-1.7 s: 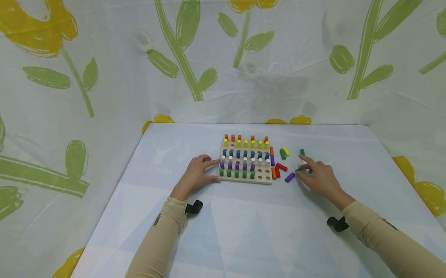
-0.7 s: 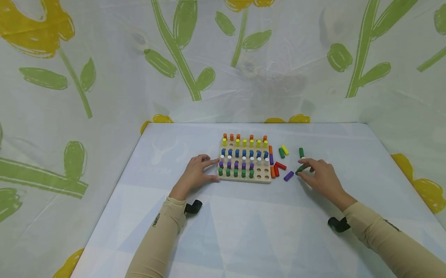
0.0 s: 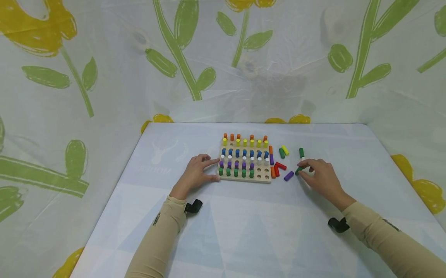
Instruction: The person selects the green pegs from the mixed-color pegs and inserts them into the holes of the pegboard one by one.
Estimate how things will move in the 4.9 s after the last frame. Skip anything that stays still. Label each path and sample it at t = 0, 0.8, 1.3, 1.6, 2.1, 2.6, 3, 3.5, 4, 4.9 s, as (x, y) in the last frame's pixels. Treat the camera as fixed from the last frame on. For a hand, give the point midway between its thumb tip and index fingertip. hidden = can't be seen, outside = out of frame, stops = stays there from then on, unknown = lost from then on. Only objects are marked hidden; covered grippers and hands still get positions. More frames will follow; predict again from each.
green peg: (299, 171) (294, 168) (286, 170) (282, 170) (275, 170) (265, 171) (261, 174) stops
right hand: (299, 170) (292, 170) (286, 169) (282, 169) (273, 169) (262, 171) (259, 173) (261, 173) (270, 171) (279, 164)

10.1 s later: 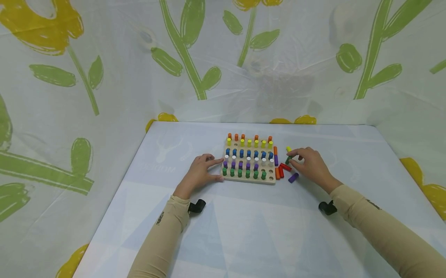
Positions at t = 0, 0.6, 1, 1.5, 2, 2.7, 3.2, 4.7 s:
green peg: (288, 160) (287, 161) (284, 163) (281, 166) (278, 170) (271, 176) stops
right hand: (288, 159) (287, 161) (284, 163) (280, 165) (276, 168) (271, 174) (272, 176) (291, 166)

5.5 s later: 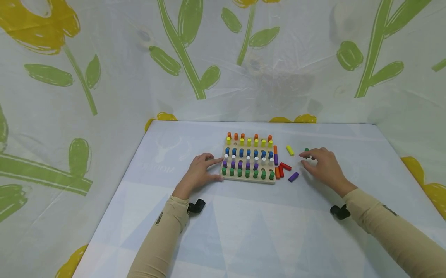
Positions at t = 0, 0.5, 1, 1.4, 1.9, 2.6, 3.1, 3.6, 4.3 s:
right hand: (301, 160) (308, 156) (306, 154) (305, 153) (306, 153) (303, 155) (301, 155) (304, 153) (306, 153)

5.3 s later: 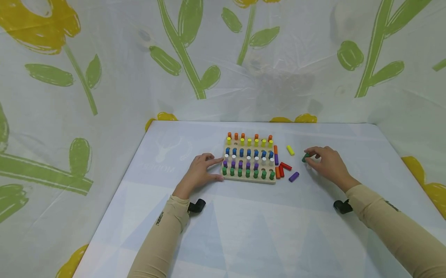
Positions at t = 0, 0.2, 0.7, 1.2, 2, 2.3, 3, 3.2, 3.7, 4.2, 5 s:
green peg: (305, 158) (305, 158) (305, 158) (304, 159) (302, 161) (301, 161) (298, 162) (297, 162) (294, 162) (292, 163) (289, 162)
right hand: (307, 157) (307, 157) (306, 158) (305, 158) (302, 160) (301, 160) (298, 161) (297, 161) (294, 162) (292, 162) (288, 163)

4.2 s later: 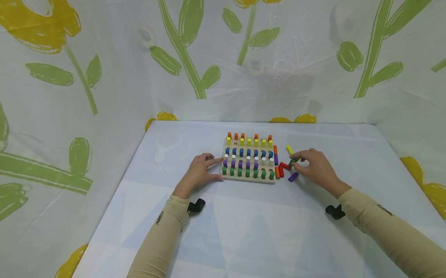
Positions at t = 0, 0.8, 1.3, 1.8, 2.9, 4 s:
green peg: (291, 163) (289, 162) (285, 164) (280, 166) (273, 167) (272, 168)
right hand: (291, 162) (287, 163) (284, 164) (279, 165) (273, 167) (275, 168)

